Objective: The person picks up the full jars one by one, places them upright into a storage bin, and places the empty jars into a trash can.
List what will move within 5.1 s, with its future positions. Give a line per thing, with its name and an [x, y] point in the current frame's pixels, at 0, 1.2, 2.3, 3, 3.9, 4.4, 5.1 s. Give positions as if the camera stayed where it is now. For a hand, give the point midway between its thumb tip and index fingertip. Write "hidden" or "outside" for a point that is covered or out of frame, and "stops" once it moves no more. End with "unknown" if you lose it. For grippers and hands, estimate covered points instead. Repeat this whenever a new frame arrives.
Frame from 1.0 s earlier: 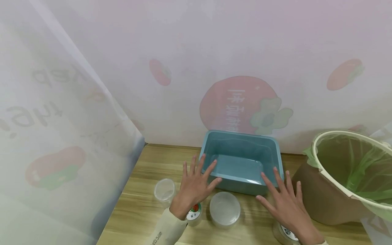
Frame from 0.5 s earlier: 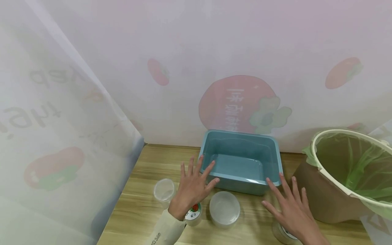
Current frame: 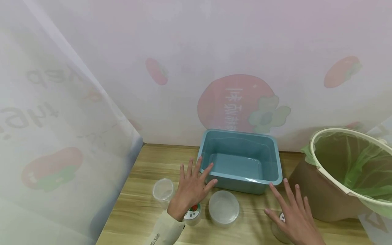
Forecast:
jar with white and green label lid: [282, 226] [282, 226] [285, 226] [289, 213] [278, 190] [269, 176] [257, 165]
right hand: [259, 195] [264, 213] [268, 218] [271, 203] [263, 179] [255, 168] [244, 157]

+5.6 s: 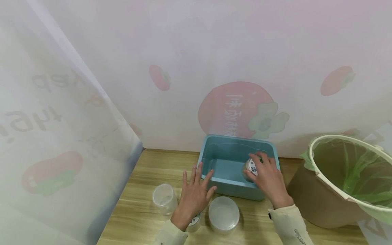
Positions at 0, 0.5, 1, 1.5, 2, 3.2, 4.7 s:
jar with white and green label lid: [253, 168] [252, 170] [252, 172] [251, 173] [250, 173] [252, 175] [255, 176]
right hand: [239, 162] [235, 166] [235, 170] [236, 170] [235, 171] [240, 168] [273, 170]

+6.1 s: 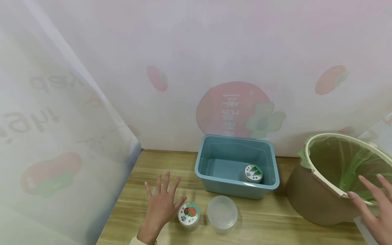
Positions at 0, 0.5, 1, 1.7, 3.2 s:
small clear jar with translucent lid: [160, 194] [160, 194] [160, 194] [164, 195] [198, 175]
left hand: [176, 186] [172, 189] [171, 192] [166, 192] [197, 169]

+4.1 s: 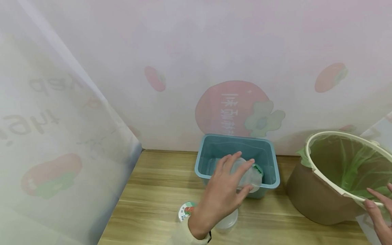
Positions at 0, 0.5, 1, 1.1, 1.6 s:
small clear jar with translucent lid: [246, 176] [268, 175] [289, 172] [294, 171] [317, 172]
left hand: [246, 173] [266, 172] [286, 170] [290, 170] [311, 169]

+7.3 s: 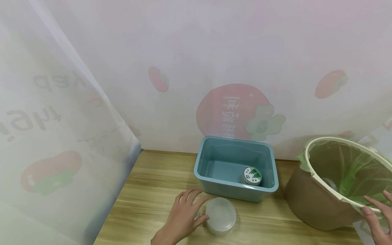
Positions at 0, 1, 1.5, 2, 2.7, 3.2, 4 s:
clear jar with tomato label lid: hidden [190, 217] [194, 209] [208, 203] [250, 187] [277, 179] hidden
left hand: [202, 206] [190, 214] [193, 208] [210, 202] [250, 187] [277, 179] unknown

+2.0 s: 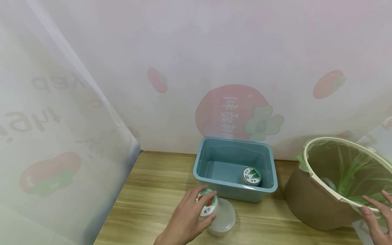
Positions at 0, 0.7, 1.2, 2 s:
clear jar with tomato label lid: [207, 203] [248, 188] [276, 179] hidden
left hand: [209, 202] [249, 187] [276, 179] unknown

